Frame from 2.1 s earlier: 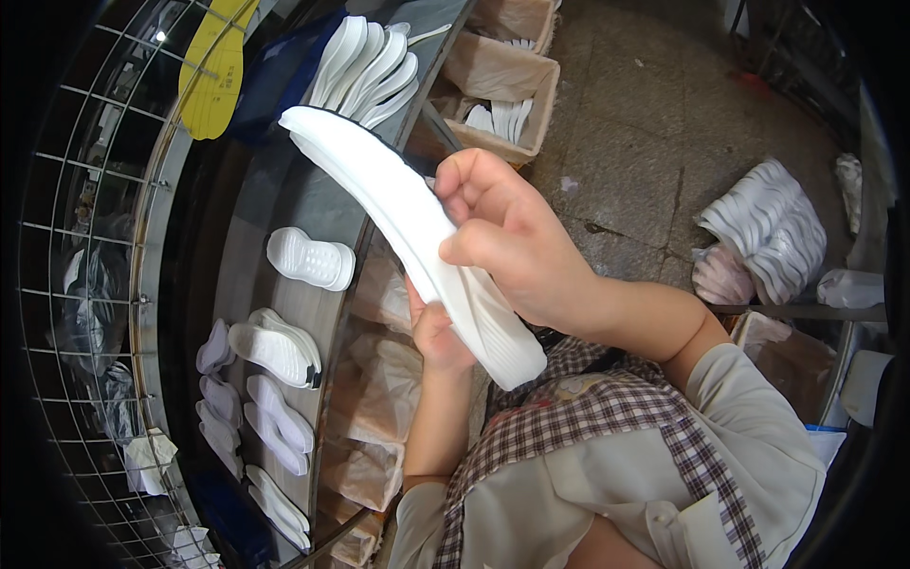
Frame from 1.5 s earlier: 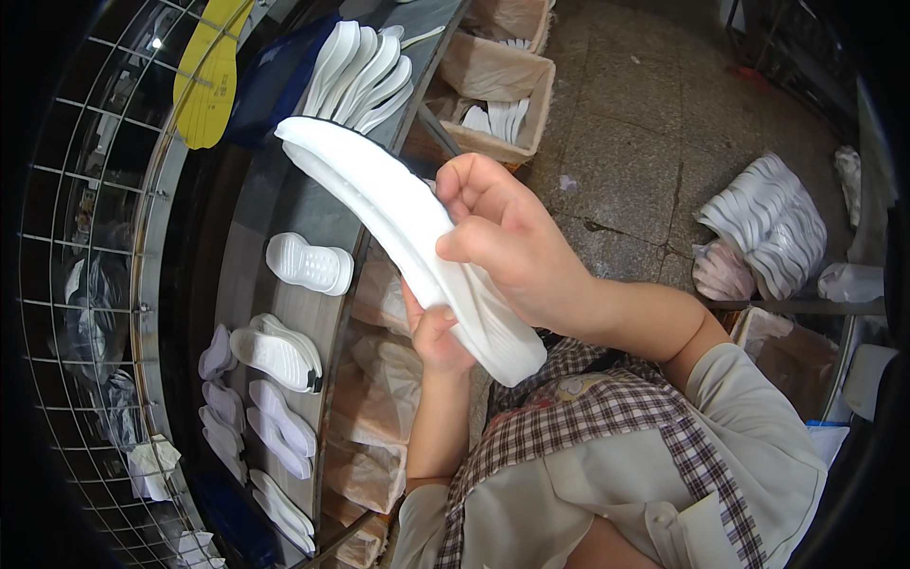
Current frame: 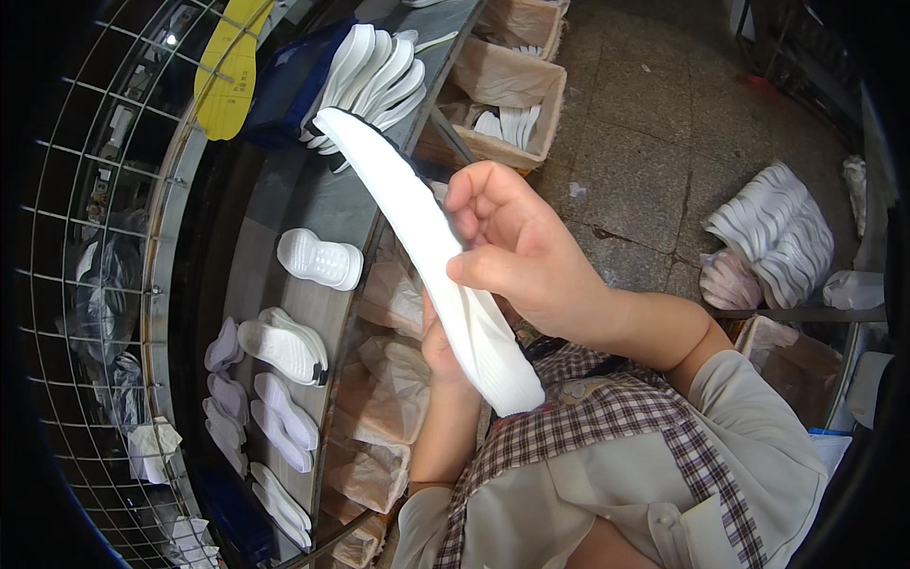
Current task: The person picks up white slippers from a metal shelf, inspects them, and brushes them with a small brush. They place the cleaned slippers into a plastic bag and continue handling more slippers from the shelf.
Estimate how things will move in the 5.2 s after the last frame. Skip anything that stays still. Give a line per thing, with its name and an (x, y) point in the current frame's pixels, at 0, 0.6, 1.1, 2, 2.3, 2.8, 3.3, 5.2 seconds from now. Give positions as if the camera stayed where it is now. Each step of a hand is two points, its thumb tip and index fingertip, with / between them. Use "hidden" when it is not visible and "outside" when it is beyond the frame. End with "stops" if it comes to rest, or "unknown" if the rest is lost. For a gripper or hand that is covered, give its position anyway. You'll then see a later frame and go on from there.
pair of white soles with black tread: (431, 256) (445, 247) (445, 254) (655, 202) (608, 216) (467, 298) (446, 295) (480, 292)
left hand: (452, 306)/(448, 255) (445, 326)/(434, 259) (423, 342)/(436, 270) (597, 241)/(614, 213) (616, 270)/(604, 196) (489, 287)/(484, 257) (477, 284)/(468, 259) (490, 293)/(487, 256)
right hand: (452, 273)/(444, 207) (473, 214)/(466, 177) (483, 243)/(476, 185) (728, 225)/(743, 165) (664, 263)/(663, 174) (546, 352)/(533, 336) (526, 345)/(506, 324) (526, 283)/(550, 264)

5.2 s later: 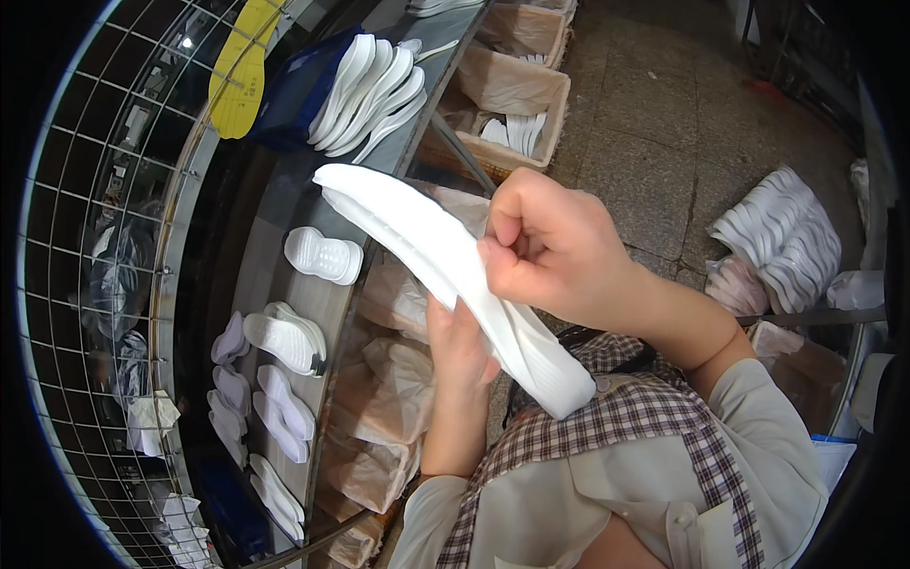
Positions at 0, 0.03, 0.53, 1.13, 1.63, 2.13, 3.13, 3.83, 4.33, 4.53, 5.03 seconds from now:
pair of white soles with black tread: (448, 270) (447, 271) (341, 297) (325, 310) (328, 327) (319, 347) (316, 372) (349, 273) (407, 240) (410, 238) (386, 246)
small red brush: hidden hidden hidden hidden hidden hidden hidden (584, 263) (538, 248) (519, 253) hidden
left hand: (461, 274)/(465, 244) (460, 273)/(463, 244) (348, 278)/(336, 250) (327, 294)/(314, 264) (318, 312)/(312, 269) (315, 327)/(312, 272) (323, 345)/(321, 324) (348, 284)/(352, 258) (418, 260)/(383, 250) (422, 261)/(388, 251) (396, 267)/(370, 263)
right hand: (480, 256)/(503, 238) (480, 252)/(502, 234) (577, 320)/(577, 327) (569, 355)/(571, 351) (588, 349)/(588, 344) (578, 340)/(576, 334) (587, 334)/(590, 332) (565, 252)/(563, 264) (510, 245)/(497, 234) (495, 247)/(485, 233) (566, 293)/(584, 295)

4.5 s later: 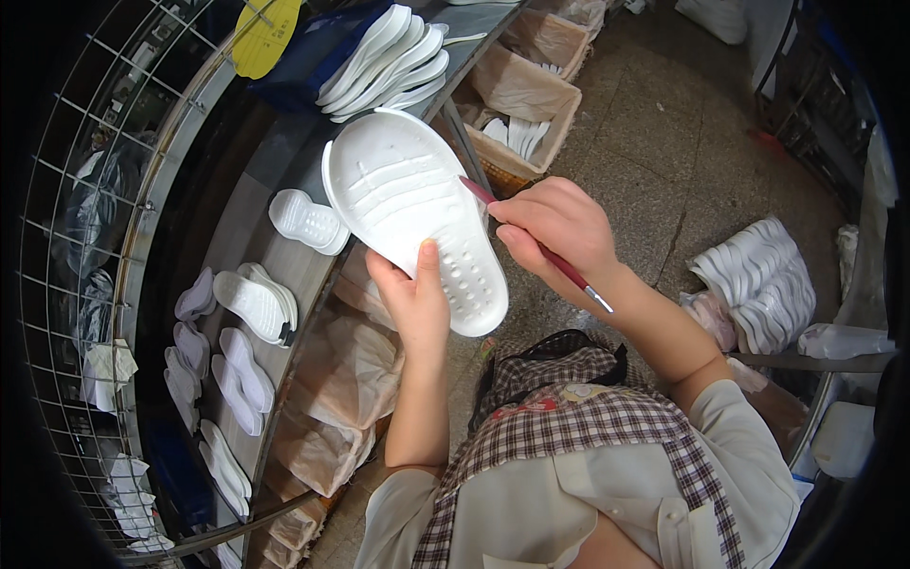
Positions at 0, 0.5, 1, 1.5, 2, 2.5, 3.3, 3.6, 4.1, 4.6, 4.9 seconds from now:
pair of white soles with black tread: (418, 213) (388, 218) (409, 240) (343, 110) (356, 58) (350, 81) (382, 174) (490, 139) (674, 66) (704, 26) outside
stack of white soles with black tread: (387, 64) (387, 64) (387, 64) (387, 64) (387, 64) (409, 67) (444, 156) (539, 129) (704, 83) (722, 36) (720, 3)
left hand: (427, 239)/(389, 224) (395, 241)/(366, 234) (390, 250)/(397, 232) (313, 123)/(330, 113) (342, 82)/(345, 85) (316, 83)/(333, 114) (394, 177)/(389, 177) (488, 143)/(473, 136) (673, 51)/(668, 52) (695, 2)/(696, 14) outside
right hand: (512, 235)/(507, 218) (564, 295)/(578, 301) (545, 362)/(540, 356) (538, 223)/(532, 224) (476, 140)/(472, 141) (433, 44)/(417, 70) (472, 138)/(455, 140) (547, 130)/(531, 132) (692, 91)/(681, 96) (717, 48)/(708, 52) (716, 16)/(710, 21)

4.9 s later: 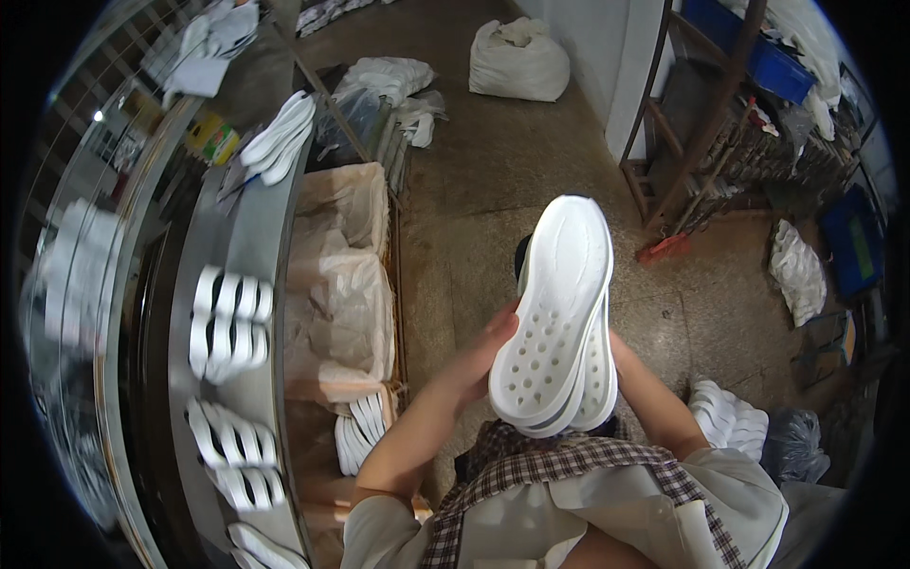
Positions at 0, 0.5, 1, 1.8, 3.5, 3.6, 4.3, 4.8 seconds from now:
pair of white soles with black tread: (553, 313) (517, 133) (499, 55) (479, 42) (436, 48) (435, 47) (419, 62) (379, 109)
stack of white soles with black tread: (590, 356) (547, 152) (479, 54) (459, 65) (424, 63) (422, 61) (398, 80) (395, 96)
clear plastic bag: (418, 117) (418, 117) (418, 117) (418, 117) (394, 114) (387, 107) (383, 127) (381, 106)
left hand: (513, 313)/(530, 302) (457, 78)/(471, 95) (427, 84)/(427, 92) (415, 125)/(408, 130) (357, 98)/(357, 100) (346, 78)/(345, 83) (379, 110)/(379, 113) (370, 78)/(366, 78)
right hand: (571, 304)/(555, 302) (526, 129)/(521, 139) (492, 55)/(496, 65) (464, 62)/(471, 68) (427, 61)/(429, 65) (421, 62)/(423, 66) (418, 63)/(416, 74) (388, 95)/(393, 106)

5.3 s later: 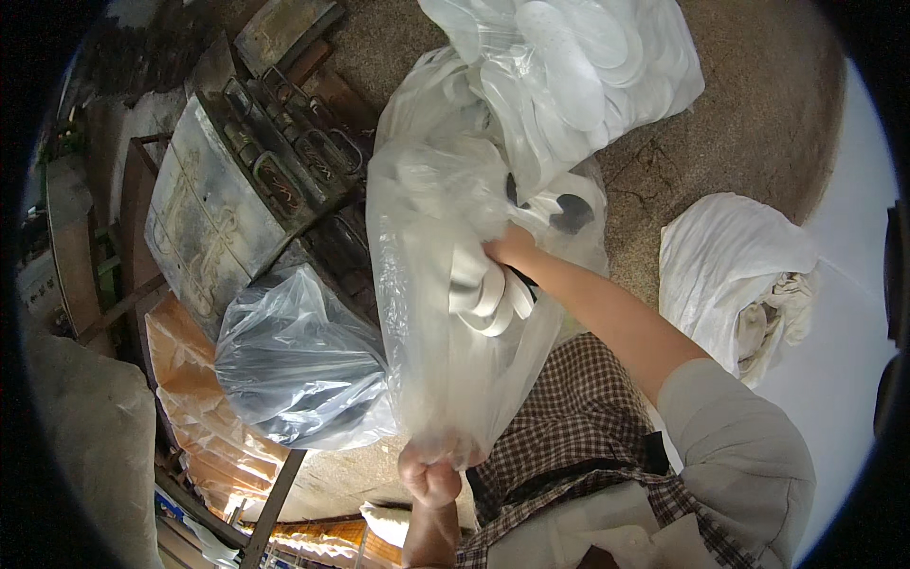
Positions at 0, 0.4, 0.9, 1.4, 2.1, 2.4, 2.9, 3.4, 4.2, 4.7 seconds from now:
stack of white soles with black tread: (492, 284) (496, 281) (521, 217) (482, 238) hidden hidden hidden hidden hidden hidden
clear plastic bag: (455, 277) (446, 277) (466, 252) (433, 219) (491, 164) (491, 164) hidden hidden hidden hidden
left hand: (427, 457)/(425, 446) (361, 460)/(382, 460) (336, 427)/(334, 423) (149, 337)/(173, 334) outside/(357, 565) outside/(470, 547) (411, 554)/(413, 540) (379, 547)/(382, 546) (329, 550)/(330, 547) (286, 546)/(285, 544)
right hand: (472, 248)/(494, 222) (504, 226)/(515, 218) (598, 144)/(605, 168) (628, 75)/(650, 109) (596, 386)/(572, 358) (534, 458)/(513, 435) (377, 494)/(379, 485) (314, 529)/(308, 521) (274, 536)/(273, 533) (249, 538)/(247, 535)

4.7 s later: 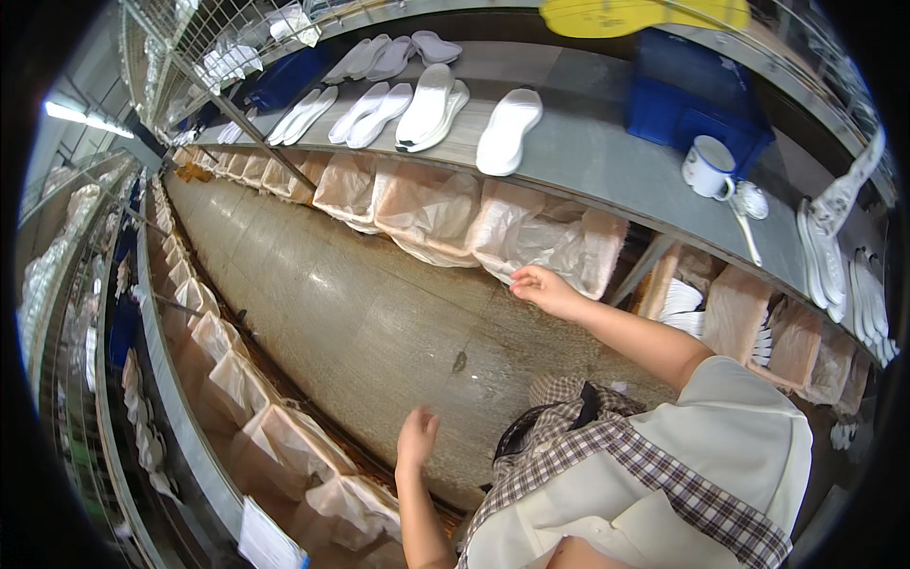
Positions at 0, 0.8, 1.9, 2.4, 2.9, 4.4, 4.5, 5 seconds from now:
pair of white soles with black toe tip: (431, 108) (425, 104) (267, 116) (264, 113) (264, 113) hidden hidden hidden
left hand: (438, 421)/(429, 411) (349, 306)/(352, 301) (279, 282)/(282, 287) (277, 287)/(279, 289) (287, 267)/(289, 267) (427, 64)/(426, 56) (429, 65)/(427, 54) (438, 59)/(438, 56)
right hand: (515, 290)/(512, 280) (443, 139)/(443, 152) (290, 105)/(291, 109) (281, 108)/(288, 112) (289, 200)/(294, 202) (353, 260)/(359, 262) (357, 261)/(363, 262) (339, 292)/(345, 295)

